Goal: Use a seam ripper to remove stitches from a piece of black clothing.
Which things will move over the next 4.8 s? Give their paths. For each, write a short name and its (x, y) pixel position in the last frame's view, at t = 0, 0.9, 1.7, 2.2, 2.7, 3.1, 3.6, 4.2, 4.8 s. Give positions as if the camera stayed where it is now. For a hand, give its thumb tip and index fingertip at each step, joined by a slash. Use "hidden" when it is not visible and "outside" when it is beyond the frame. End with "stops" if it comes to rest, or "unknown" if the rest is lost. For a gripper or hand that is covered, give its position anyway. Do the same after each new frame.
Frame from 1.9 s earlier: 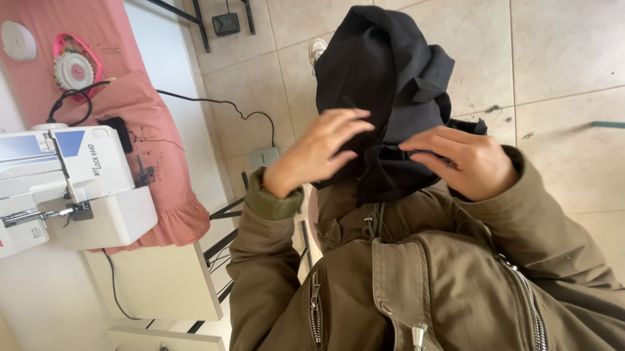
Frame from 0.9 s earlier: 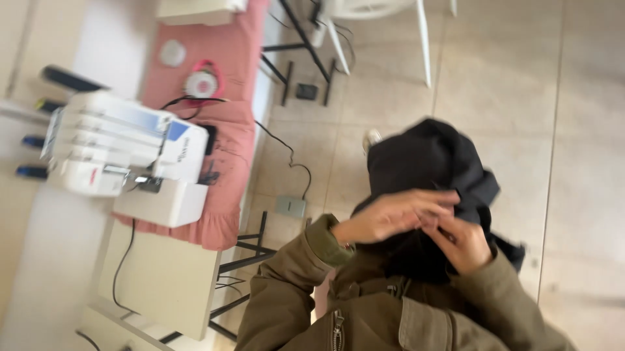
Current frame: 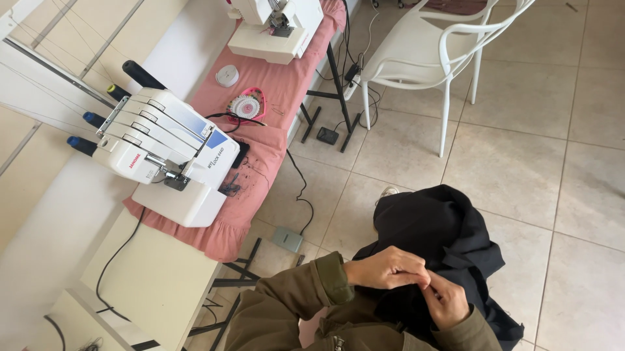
black garment: (444, 239) (486, 217) (470, 232) (472, 253) (472, 253) (472, 253) (480, 256) (508, 249) (529, 256)
left hand: (422, 283)/(423, 286) (453, 228)/(499, 247) outside outside outside (392, 350)/outside (379, 328)/(372, 333) (526, 339)/(542, 305) (513, 319)/(520, 323)
right hand: (423, 282)/(420, 268) (471, 263)/(477, 253) (472, 274)/(480, 271) unknown

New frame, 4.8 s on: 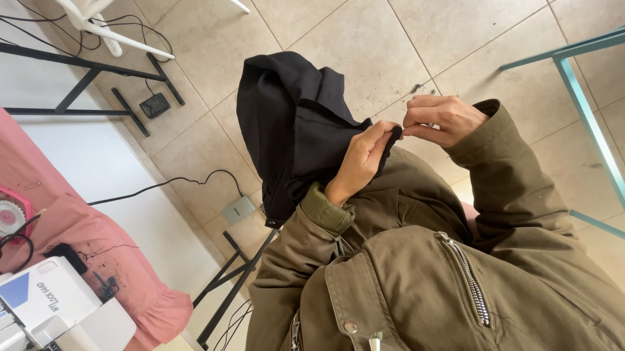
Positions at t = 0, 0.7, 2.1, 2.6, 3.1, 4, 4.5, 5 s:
black garment: (298, 132) (308, 134) (285, 155) (292, 151) (290, 154) (267, 167) (288, 167) (281, 155)
red and clear seam ripper: hidden hidden (426, 137) (406, 166) (406, 161) (405, 148) hidden hidden
left hand: (390, 133)/(397, 129) (383, 141)/(393, 141) (292, 195)/(291, 190) (306, 222)/(297, 220) (311, 205)/(305, 200) (320, 155)/(317, 151) (265, 156)/(266, 161) (204, 164)/(213, 172)
right hand: (404, 137)/(409, 130) (466, 78)/(467, 73) (410, 151)/(398, 149) (392, 180)/(383, 167) (380, 176)/(375, 170) (370, 155)/(378, 151) (385, 174)/(403, 167) (400, 131)/(398, 117)

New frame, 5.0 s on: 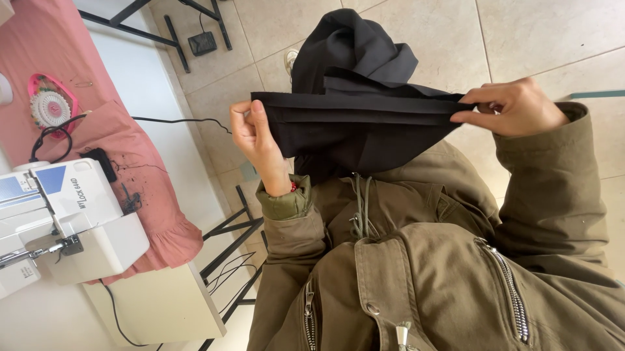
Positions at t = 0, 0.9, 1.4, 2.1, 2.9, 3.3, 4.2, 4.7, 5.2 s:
black garment: (356, 102) (358, 103) (345, 86) (344, 92) (351, 101) (357, 100) (357, 97) (353, 98) (348, 88)
left hand: (256, 102)/(261, 113) (278, 106)/(281, 117) (348, 119)/(342, 126) (351, 115)/(347, 125) (290, 102)/(300, 100) (309, 114)/(329, 103) (297, 107)/(317, 88) (280, 106)/(297, 85) (379, 125)/(378, 97)
right hand: (458, 122)/(460, 107) (471, 85)/(478, 83) (370, 148)/(366, 125) (388, 118)/(398, 107) (426, 129)/(429, 118) (421, 123)/(415, 118) (402, 133)/(407, 121) (415, 132)/(419, 116) (401, 137)/(402, 126)

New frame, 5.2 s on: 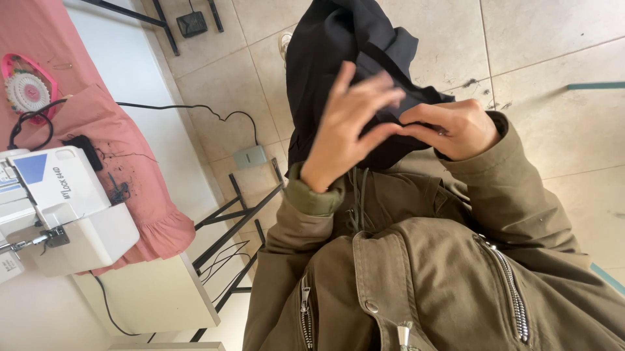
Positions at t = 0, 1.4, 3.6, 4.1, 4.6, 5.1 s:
black garment: (352, 78) (365, 88) (411, 146) (418, 143) (424, 141) (355, 116)
left hand: (385, 117)/(384, 87) (369, 133)/(358, 136) (349, 140)/(359, 129) (347, 164)/(360, 145) (306, 54)/(314, 66) (145, 42)/(162, 28)
right hand: (406, 130)/(407, 118) (438, 127)/(441, 114) unknown

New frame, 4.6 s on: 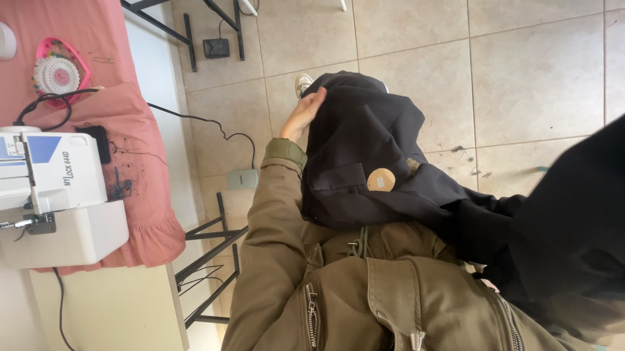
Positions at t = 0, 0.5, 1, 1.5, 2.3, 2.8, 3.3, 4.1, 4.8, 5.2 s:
black garment: (420, 185) (377, 150) (334, 125) (375, 153) (371, 155) (373, 151) (369, 151) (365, 148) (359, 156) (376, 150)
red and clear seam ripper: hidden hidden hidden hidden hidden hidden hidden (451, 156) (455, 204) hidden
left hand: (324, 90)/(328, 102) (214, 53)/(232, 44) outside (351, 116)/(369, 96) (321, 128)/(318, 100) (289, 160)/(281, 177) (345, 202)/(336, 185) (302, 176)/(304, 167) (266, 173)/(268, 172) (298, 176)/(299, 165)
right hand: (609, 219)/(598, 195) (450, 204)/(448, 182) (347, 213)/(350, 196) (380, 196)/(370, 190) (407, 184)/(415, 169) (483, 145)/(472, 142) (446, 164)/(446, 157) (446, 156)/(446, 140) (458, 190)/(458, 192) (465, 164)/(467, 155)

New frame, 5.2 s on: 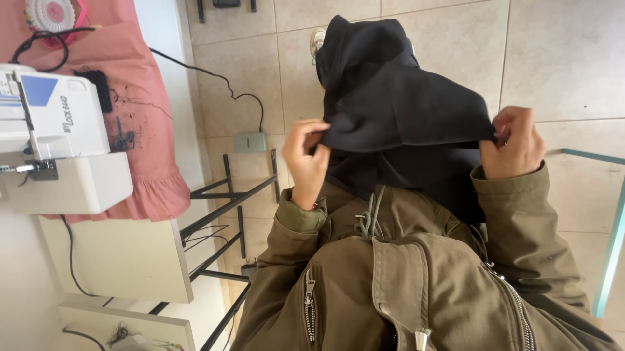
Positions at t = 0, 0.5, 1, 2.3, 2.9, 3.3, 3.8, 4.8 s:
black garment: (400, 115) (386, 105) (379, 112) (385, 109) (391, 112) stops
red and clear seam ripper: hidden hidden hidden (468, 164) (456, 183) stops
left hand: (312, 139)/(314, 126) (385, 159)/(385, 149) (383, 161)/(385, 167) (401, 174)/(386, 171) (403, 176)/(393, 173) (403, 177)/(388, 176) (405, 179)/(387, 178) (406, 179)/(379, 179)
right hand: (496, 136)/(501, 126) (406, 169)/(412, 147) (437, 140)/(437, 148) (534, 176)/(469, 162) (449, 184)/(457, 179) (446, 185)/(456, 179) (445, 186)/(452, 180) (448, 187)/(458, 181)

